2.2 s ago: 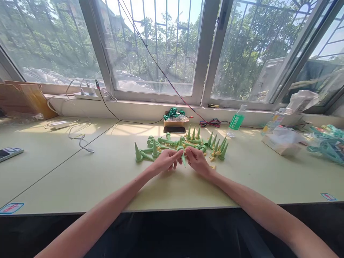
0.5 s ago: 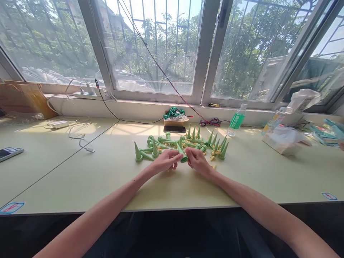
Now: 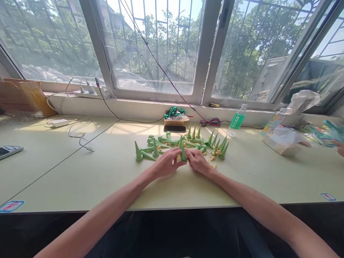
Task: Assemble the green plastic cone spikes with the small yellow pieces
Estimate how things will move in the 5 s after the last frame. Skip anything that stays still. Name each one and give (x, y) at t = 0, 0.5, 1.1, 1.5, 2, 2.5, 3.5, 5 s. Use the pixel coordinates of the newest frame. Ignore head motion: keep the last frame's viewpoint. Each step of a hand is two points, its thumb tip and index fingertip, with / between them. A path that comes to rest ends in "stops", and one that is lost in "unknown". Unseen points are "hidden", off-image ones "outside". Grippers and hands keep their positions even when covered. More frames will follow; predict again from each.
green plastic cone spike: (183, 153) (181, 153) (180, 153) (180, 153) (180, 153) (180, 151) (175, 149) (172, 155)
left hand: (186, 163)/(184, 160) (182, 150)/(181, 155) (183, 152)/(183, 159) (183, 154)/(183, 161) (182, 151)/(186, 154) (180, 148)/(183, 154) (178, 147)/(173, 150) (168, 139)/(167, 149)
right hand: (185, 149)/(189, 161) (184, 150)/(186, 160) (181, 157)/(189, 163) (180, 160)/(188, 165) (179, 157)/(189, 164) (177, 158)/(189, 164) (183, 153)/(182, 154) (184, 150)/(184, 152)

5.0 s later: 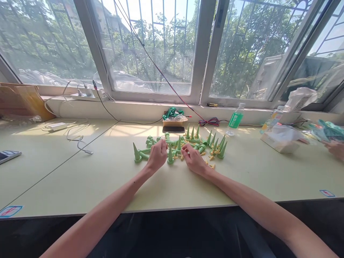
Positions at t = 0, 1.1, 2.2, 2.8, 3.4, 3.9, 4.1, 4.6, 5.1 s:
left hand: (166, 140)/(166, 150) (178, 148)/(172, 153) (180, 151)/(176, 156) (180, 151)/(176, 156) (180, 150)/(176, 156) (179, 150)/(176, 156) (179, 150)/(175, 156) (175, 144)/(172, 153) (177, 145)/(173, 154)

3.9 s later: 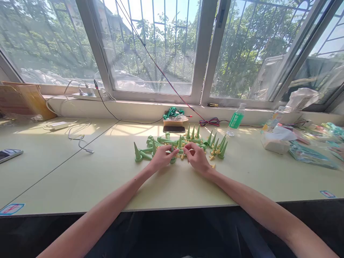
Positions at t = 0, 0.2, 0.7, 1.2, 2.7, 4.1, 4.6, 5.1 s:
small yellow plastic piece: (184, 148) (184, 147) (182, 150) (180, 153) (179, 153) stops
left hand: (180, 149)/(176, 155) (180, 150)/(176, 156) (176, 144)/(172, 153) (177, 145)/(173, 154) (180, 147)/(172, 156) (180, 149)/(173, 157) stops
right hand: (183, 148)/(185, 152) (183, 149)/(185, 151) (182, 151)/(183, 153) (181, 153)/(181, 154) (179, 153)/(183, 161) (178, 156)/(181, 163) (178, 157)/(184, 166) (178, 159)/(183, 163)

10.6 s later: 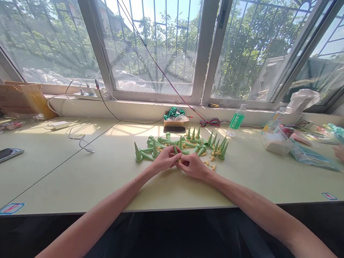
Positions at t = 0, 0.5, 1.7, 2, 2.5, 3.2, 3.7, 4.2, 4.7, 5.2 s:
green plastic cone spike: (176, 153) (175, 153) (175, 155) (176, 155) (177, 156) (177, 160) (177, 161) (177, 165) (190, 148) (178, 128)
left hand: (184, 154)/(181, 155) (179, 154)/(178, 155) (179, 157)/(178, 157) (181, 155)/(180, 158) (182, 155)/(180, 159) (181, 151)/(179, 159) (179, 148)/(180, 157) (183, 152)/(180, 161) (178, 149)/(184, 158) (183, 154)/(184, 165)
right hand: (176, 164)/(186, 169) (178, 162)/(187, 168) (178, 164)/(186, 169) (178, 161)/(185, 167) (179, 161)/(182, 167) (177, 161)/(187, 165) (176, 165)/(186, 166) (178, 161)/(183, 162) (189, 146)/(196, 154) (183, 122)/(185, 126)

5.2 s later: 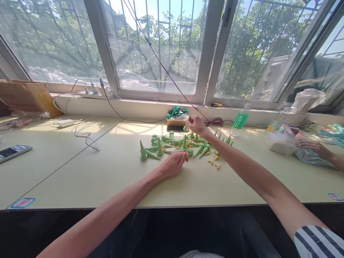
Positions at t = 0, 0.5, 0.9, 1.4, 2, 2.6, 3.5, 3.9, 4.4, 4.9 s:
green plastic cone spike: (187, 125) (181, 130) (181, 133) stops
green plastic cone spike: hidden hidden hidden hidden (174, 137) (179, 119) (188, 141) (178, 155) stops
left hand: (187, 153)/(187, 163) (190, 158)/(183, 166) (191, 160)/(183, 168) (190, 160)/(181, 167) (188, 159)/(186, 167) (186, 157)/(186, 165) (185, 157)/(186, 154) (179, 139)/(183, 145) (181, 141)/(183, 143) (184, 146)/(183, 148)
right hand: (186, 121)/(189, 125) (181, 127)/(183, 129) (182, 129)/(185, 130) (173, 130)/(172, 131) (173, 133)/(173, 133) (187, 114)/(185, 112) (197, 135)/(195, 132) (183, 146)/(180, 145) (182, 144)/(179, 143) (190, 139)/(190, 142)

